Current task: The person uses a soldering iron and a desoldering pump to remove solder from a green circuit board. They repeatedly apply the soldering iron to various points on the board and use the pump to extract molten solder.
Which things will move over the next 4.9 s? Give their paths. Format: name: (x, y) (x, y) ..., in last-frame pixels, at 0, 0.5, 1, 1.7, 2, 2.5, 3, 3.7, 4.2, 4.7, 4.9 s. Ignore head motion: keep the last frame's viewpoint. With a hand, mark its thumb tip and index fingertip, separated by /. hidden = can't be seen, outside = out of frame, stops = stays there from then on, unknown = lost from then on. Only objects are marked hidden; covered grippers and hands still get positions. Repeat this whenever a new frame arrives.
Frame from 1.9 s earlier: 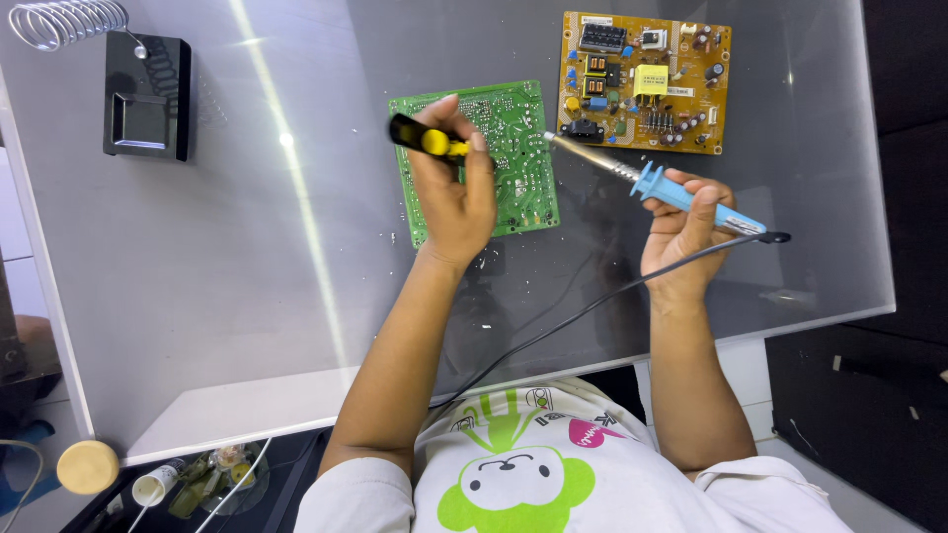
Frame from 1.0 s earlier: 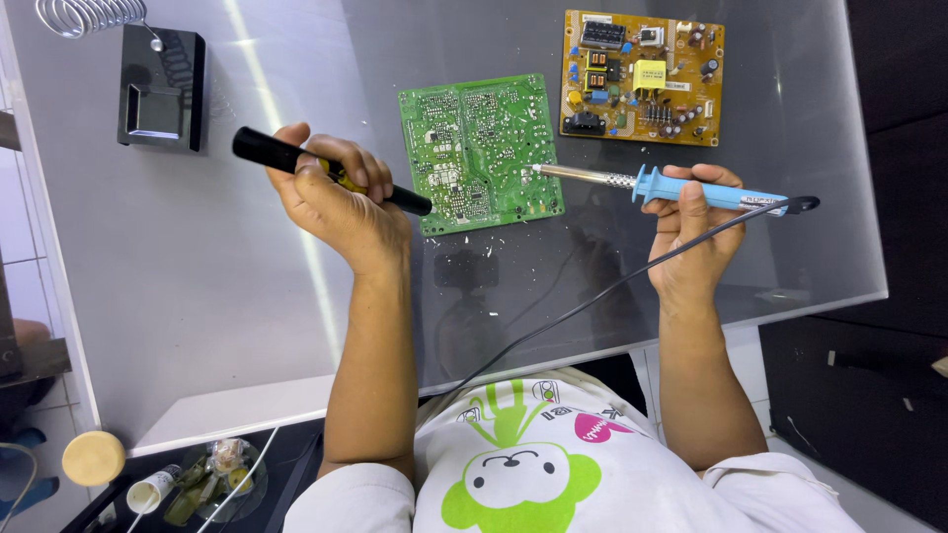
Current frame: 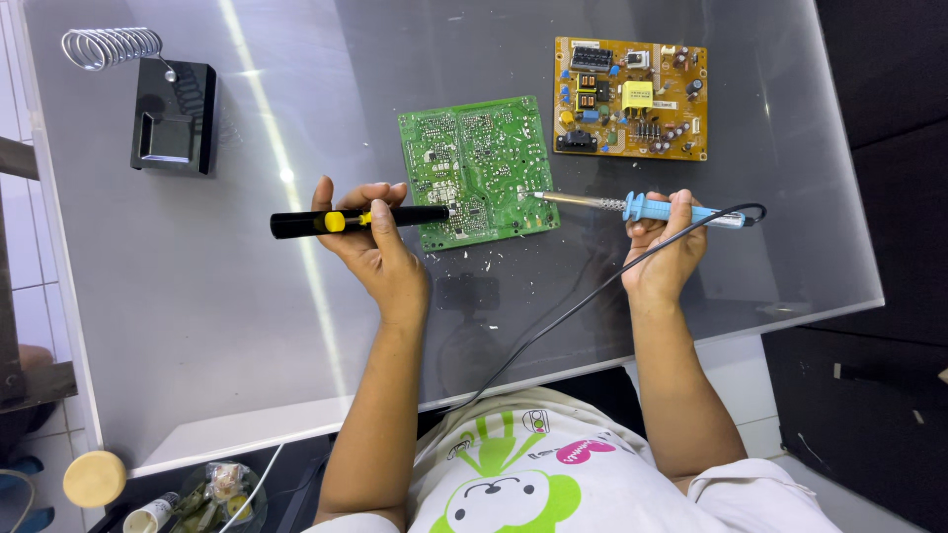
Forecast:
blue soldering iron: (652, 209) (650, 209) (652, 212) (650, 210) (650, 203) (650, 199) (649, 198) (644, 180) (637, 176) (624, 166) (623, 163)
black and yellow desoldering pump: (357, 221) (402, 223) (425, 233) (425, 237) (424, 238) (426, 237) (426, 237) (431, 235) (431, 226) (437, 220) (438, 218)
left hand: (375, 205)/(324, 186) (423, 210)/(370, 184) (454, 219)/(401, 186) (453, 220)/(401, 189) (453, 220)/(401, 189) (452, 220)/(402, 189) (454, 220)/(402, 188) (458, 221)/(408, 186) (456, 212)/(399, 179) (461, 207)/(409, 175) (463, 206)/(411, 173)
right hand: (687, 195)/(675, 196) (686, 196)/(675, 198) (687, 195)/(677, 199) (683, 189)/(676, 194) (682, 180)/(675, 187) (682, 174)/(676, 183) (679, 173)/(675, 181) (647, 158)/(655, 164) (619, 163)/(630, 167) (604, 162)/(611, 162) (600, 159)/(607, 159)

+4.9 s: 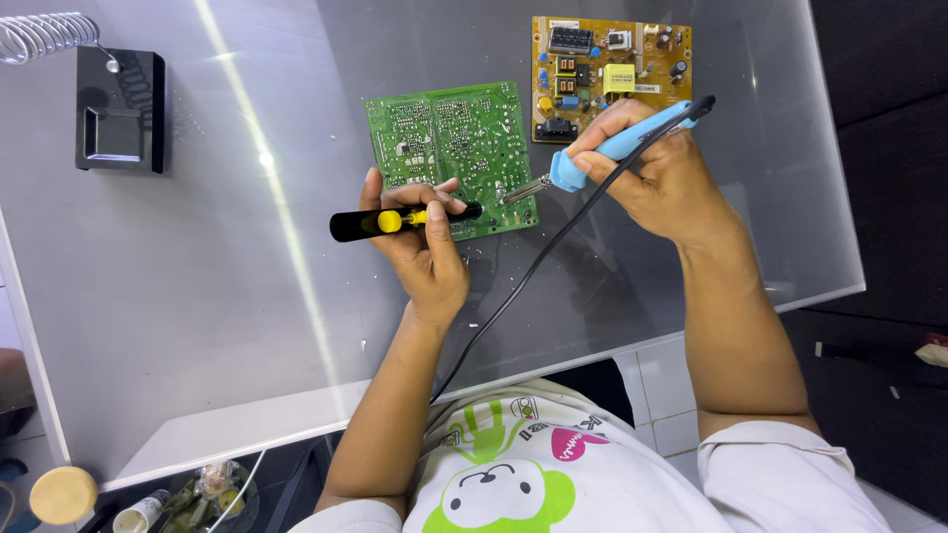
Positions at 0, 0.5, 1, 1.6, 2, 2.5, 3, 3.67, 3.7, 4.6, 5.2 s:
blue soldering iron: (598, 157) (581, 143) (598, 154) (633, 175) (652, 188) (656, 201) (646, 204) (584, 160) (582, 161) (628, 206) (624, 205)
black and yellow desoldering pump: (404, 219) (408, 214) (407, 213) (416, 211) (433, 208) (364, 223) (323, 213) (358, 238) (357, 233) (379, 205) (398, 222)
green circuit board: (452, 161) (452, 161) (452, 161) (452, 161) (454, 166) (450, 182) (450, 182) (446, 184) (446, 181) (440, 155) (440, 155)
left hand: (431, 206)/(372, 173) (436, 204)/(382, 171) (434, 203)/(382, 171) (444, 198)/(390, 164) (461, 195)/(411, 160) (265, 253)/(379, 239) (276, 205)/(292, 187) (298, 219)/(329, 201) (298, 215)/(329, 198) (406, 185)/(381, 169) (421, 203)/(405, 184)
right hand: (574, 152)/(582, 152) (555, 150)/(555, 146) (578, 156)/(580, 148) (633, 164)/(640, 163) (678, 178)/(672, 178) (691, 192)/(679, 193) (684, 196)/(665, 194) (624, 160)/(606, 159) (621, 159)/(602, 158) (662, 193)/(653, 195) (654, 193)/(649, 195)

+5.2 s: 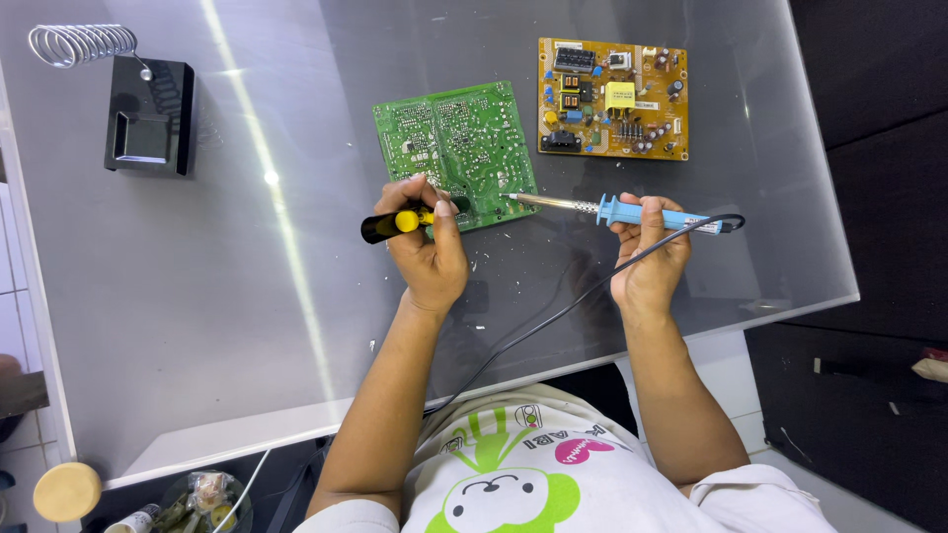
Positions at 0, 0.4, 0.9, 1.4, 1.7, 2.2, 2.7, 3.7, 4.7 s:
blue soldering iron: (627, 212) (623, 195) (617, 183) (616, 185) (618, 186) (621, 187) (623, 187) (648, 211) (558, 188)
black and yellow desoldering pump: (413, 219) (415, 224) (398, 210) (409, 204) (421, 198) (428, 196) (430, 192) (340, 217) (352, 206)
left hand: (436, 202)/(422, 183) (438, 207)/(422, 187) (428, 192)/(392, 168) (435, 187)/(398, 162) (446, 181)/(407, 154) (451, 179)/(415, 152) (454, 176)/(418, 148) (268, 203)/(349, 216) (297, 182)/(319, 168)
right hand: (655, 200)/(650, 202) (634, 176)/(641, 183) (604, 174)/(616, 172) (600, 185)/(611, 177) (600, 189)/(611, 181) (611, 187)/(623, 178) (617, 180)/(629, 176) (679, 202)/(672, 203) (592, 180)/(579, 177)

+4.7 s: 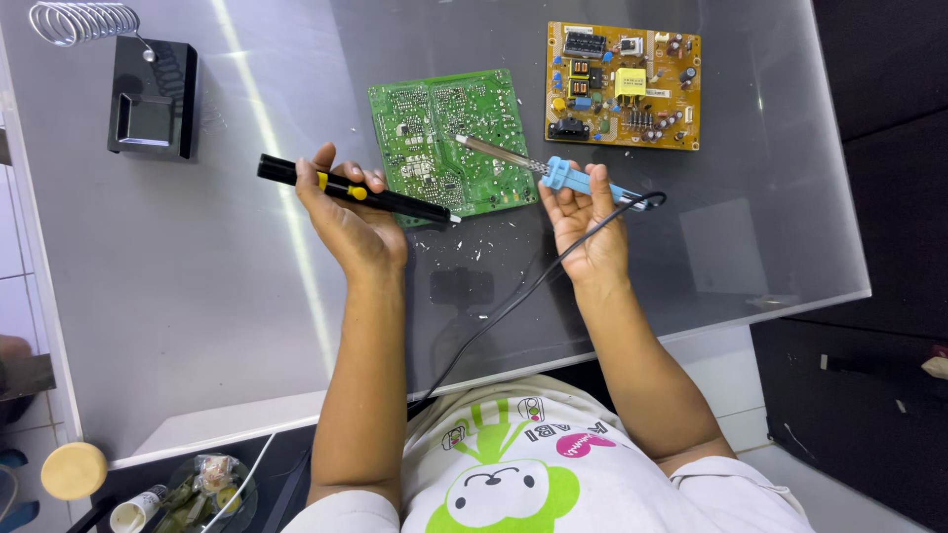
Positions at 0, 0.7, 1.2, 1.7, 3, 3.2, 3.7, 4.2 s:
blue soldering iron: (566, 176) (634, 206) (631, 205) (631, 204) (630, 197) (624, 190) (607, 187) (599, 186)
black and yellow desoldering pump: (357, 191) (423, 200) (426, 203) (424, 201) (420, 196) (420, 197) (413, 195) (402, 197)
left hand: (301, 166)/(323, 152) (440, 177)/(434, 156) (453, 175)/(431, 153) (452, 173)/(429, 151) (458, 175)/(424, 149) (450, 178)/(420, 146) (444, 181)/(403, 143) (436, 183)/(387, 145)
right hand: (601, 169)/(588, 166) (666, 187)/(653, 194) (664, 186)/(653, 194) (664, 186)/(653, 194) (644, 175)/(645, 186) (628, 170)/(632, 182) (589, 173)/(604, 179) (575, 178)/(588, 178)

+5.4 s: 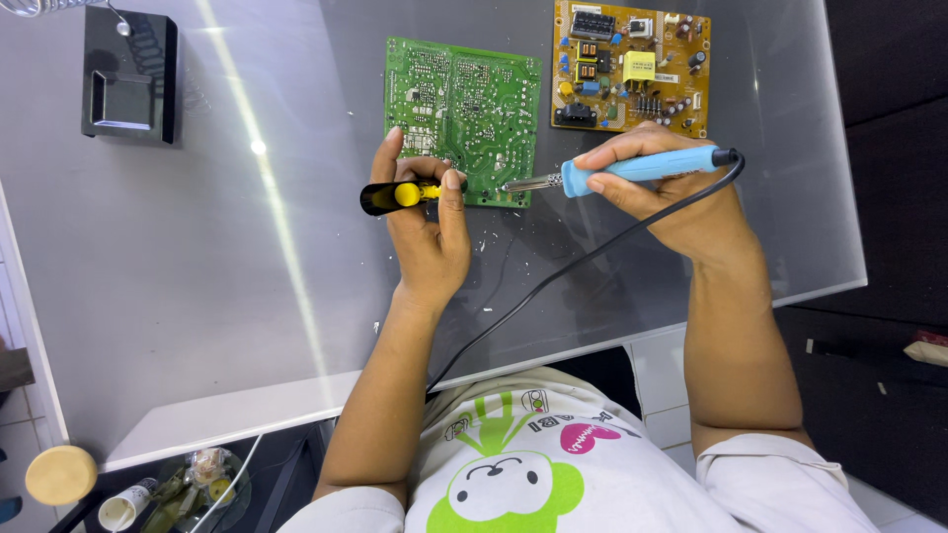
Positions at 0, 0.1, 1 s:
left hand: (447, 177)/(395, 138) (449, 176)/(397, 136) (437, 175)/(370, 134)

